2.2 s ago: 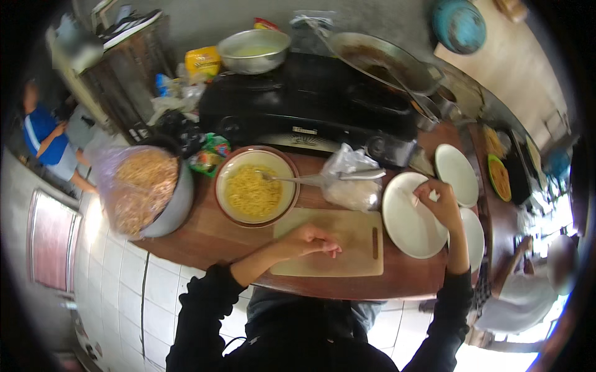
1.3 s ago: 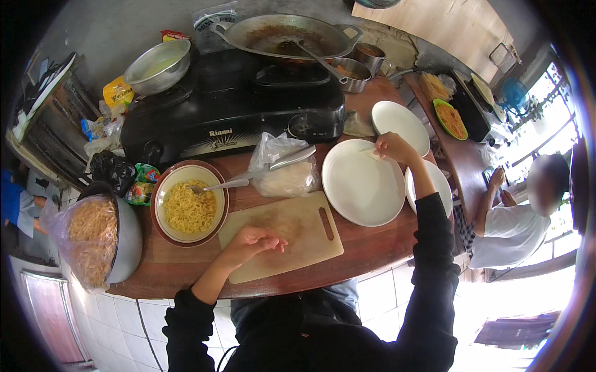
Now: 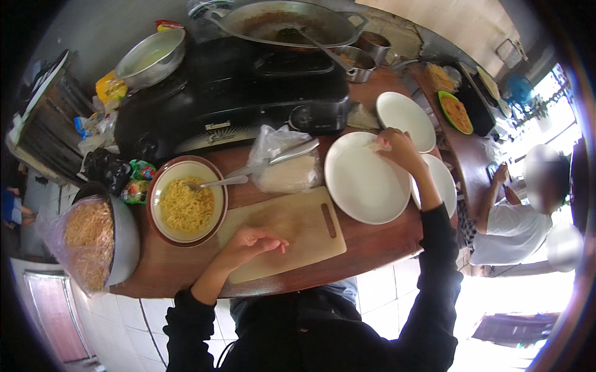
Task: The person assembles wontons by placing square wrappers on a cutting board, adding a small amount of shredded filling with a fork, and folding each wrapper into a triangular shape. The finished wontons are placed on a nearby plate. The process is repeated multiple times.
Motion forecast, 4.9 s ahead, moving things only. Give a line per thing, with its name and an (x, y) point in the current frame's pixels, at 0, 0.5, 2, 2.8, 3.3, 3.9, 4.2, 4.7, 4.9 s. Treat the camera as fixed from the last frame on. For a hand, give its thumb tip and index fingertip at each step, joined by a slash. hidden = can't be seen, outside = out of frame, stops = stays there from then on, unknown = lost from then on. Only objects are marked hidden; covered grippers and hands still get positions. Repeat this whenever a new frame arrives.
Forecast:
steel knife: (274, 160) (274, 160) (283, 175) (292, 205) (297, 201) (289, 153) (275, 159) (267, 161) (267, 161)
square wonton wrapper: hidden hidden hidden hidden hidden (259, 171) (267, 197) (272, 204) (271, 207)
left hand: (277, 244)/(286, 245) (280, 250)/(285, 244) (287, 142)/(285, 134) (295, 164)/(292, 153) (296, 157)/(295, 156) (248, 164)/(240, 152) (255, 191)/(250, 181) (256, 195)/(249, 177) (254, 198)/(247, 180)
right hand: (379, 155)/(379, 144) (311, 199)/(308, 182) (306, 183)/(307, 177) (313, 220)/(302, 196) (324, 215)/(307, 190) (310, 157)/(289, 142) (308, 155)/(300, 139) (277, 205)/(269, 203) (277, 208)/(268, 206)

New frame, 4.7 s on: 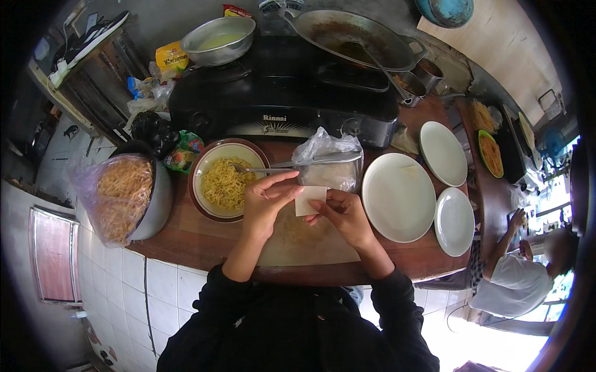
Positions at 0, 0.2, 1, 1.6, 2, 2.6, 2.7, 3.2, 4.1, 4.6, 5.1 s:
square wonton wrapper: (311, 201) (310, 203) (289, 210) (274, 234) (285, 233) (283, 233) (280, 233) (254, 221) (262, 232) stops
metal fork: (261, 170) (261, 170) (261, 170) (261, 170) (237, 158) (243, 137) (243, 138) (261, 138) (280, 167) (267, 163) (265, 164)
left hand: (300, 189)/(296, 172) (297, 191)/(293, 174) (267, 197)/(285, 188) (259, 222)/(280, 217) (270, 223)/(288, 218) (270, 227)/(286, 220) (268, 226)/(284, 220) (238, 216)/(256, 206) (244, 227)/(262, 217) stops
right hand: (315, 203)/(308, 200) (315, 205)/(307, 202) (307, 221)/(297, 203) (282, 177)/(285, 165) (243, 150)/(244, 146) (257, 115)/(257, 118) (258, 114)/(258, 119) (282, 105)/(278, 117) (305, 152)/(301, 155) (288, 145)/(285, 151) (285, 144)/(281, 152)

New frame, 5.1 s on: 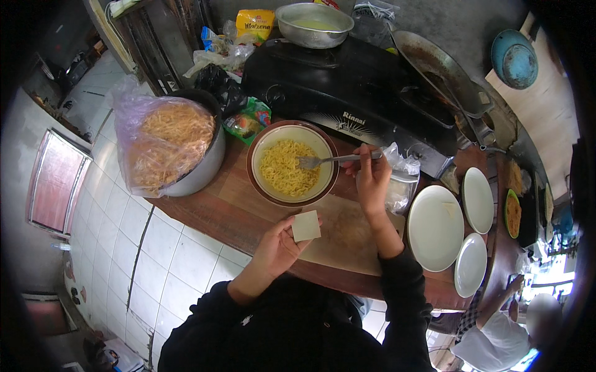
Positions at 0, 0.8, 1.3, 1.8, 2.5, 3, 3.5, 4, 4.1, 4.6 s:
square wonton wrapper: (305, 226) (302, 225) (303, 228) (311, 200) (314, 186) (314, 187) (313, 184) (322, 189) (322, 190) (326, 196)
metal fork: (338, 159) (329, 161) (349, 156) (374, 161) (378, 182) (373, 173) (370, 169) (381, 181) (381, 186) (373, 196)
small clump of yellow noodle filling: hidden hidden hidden (316, 156) (317, 181) (319, 186) (316, 181) (322, 187) (323, 186) (327, 194)
left hand: (292, 217)/(308, 211) (286, 216)/(304, 211) (289, 218)/(307, 213) (294, 191)/(314, 184) (294, 176)/(311, 166) (296, 178)/(312, 169) (295, 175)/(313, 166) (303, 179)/(323, 171) (304, 179)/(325, 173) (308, 183)/(331, 179)
right hand: (364, 147)/(355, 153) (357, 151)/(346, 157) (388, 148)/(373, 152) (434, 155)/(412, 157) (427, 175)/(409, 174) (392, 159)/(390, 158) (390, 153)/(388, 153) (437, 167)/(419, 169) (437, 169)/(417, 173) (424, 164)/(405, 176)

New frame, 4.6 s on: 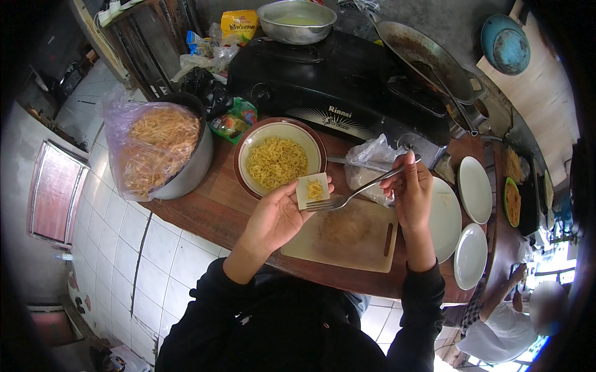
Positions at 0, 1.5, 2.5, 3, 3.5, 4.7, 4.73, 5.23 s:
square wonton wrapper: (313, 192) (318, 199) (315, 187) (305, 187) hidden (248, 185) (244, 184) (273, 187)
metal fork: (361, 189) (362, 179) (363, 200) (367, 219) (358, 216) (344, 167) (339, 165) (352, 194)
small clump of yellow noodle filling: (314, 190) (319, 200) (315, 189) (306, 187) hidden (246, 184) (242, 183) (273, 188)
left hand: (294, 179)/(318, 174) (300, 187)/(319, 181) (295, 182)/(313, 168) (285, 182)/(304, 170) unknown
right hand: (413, 154)/(394, 167) (413, 147)/(395, 162) (415, 214)/(400, 210) (409, 254)/(404, 231) (386, 254)/(390, 232) (391, 183)/(378, 177) (381, 176)/(370, 172) (394, 203)/(383, 196)

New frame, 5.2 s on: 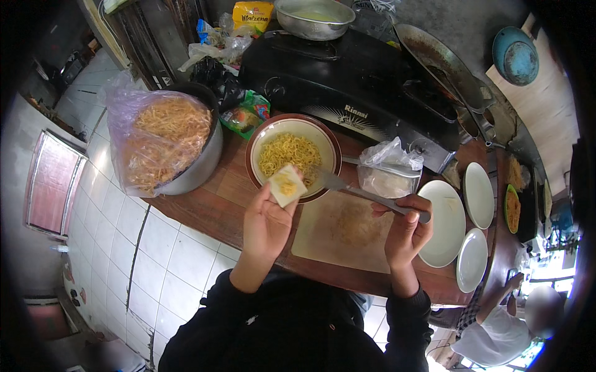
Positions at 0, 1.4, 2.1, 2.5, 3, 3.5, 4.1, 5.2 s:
square wonton wrapper: (287, 186) (321, 199) (336, 216) (343, 229) (340, 237) (344, 207) (330, 192) hidden
metal fork: (371, 197) (374, 209) (390, 239) (383, 261) (386, 255) (390, 234) (383, 230) (381, 230)
small clump of yellow noodle filling: (287, 187) (322, 201) (336, 217) (342, 227) (337, 234) (343, 206) (330, 192) hidden
left hand: (266, 184)/(285, 169) (304, 191)/(322, 180) (315, 210)/(333, 196) (326, 219)/(349, 211) (322, 224)/(344, 219) (329, 196)/(350, 191) (314, 185)/(332, 175) unknown
right hand: (413, 208)/(401, 200) (429, 223)/(410, 215) (431, 271)/(419, 257) (420, 296)/(417, 278) (429, 276)/(421, 264) (435, 262)/(425, 249) (423, 265)/(417, 247) (419, 270)/(413, 251)

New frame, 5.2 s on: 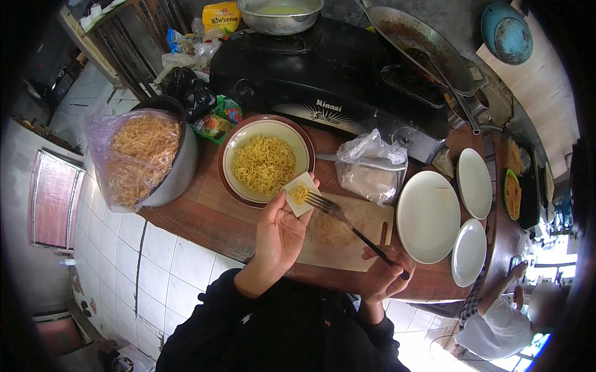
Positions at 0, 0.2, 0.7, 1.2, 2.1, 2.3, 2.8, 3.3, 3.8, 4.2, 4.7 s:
square wonton wrapper: hidden hidden hidden (300, 196) (292, 195) (288, 194) (251, 187) (225, 184) (278, 197) (308, 217) (315, 224)
metal fork: (357, 232) (356, 231) (353, 233) (347, 228) (342, 222) (339, 220) (320, 179) (329, 175) (331, 197) (355, 197) (357, 195)
small clump of yellow noodle filling: hidden hidden hidden (298, 196) (291, 194) (286, 193) (249, 187) (222, 184) (275, 198) (307, 217) (316, 226)
right hand: (398, 275)/(393, 253) (397, 274)/(392, 252) (393, 274)/(390, 253) (380, 272)/(381, 252) (368, 270)/(366, 254) (366, 272)/(366, 250) (363, 231)/(362, 211) (366, 173)/(357, 173) (402, 194)/(380, 189) (423, 154)/(395, 167) (414, 149)/(390, 165)

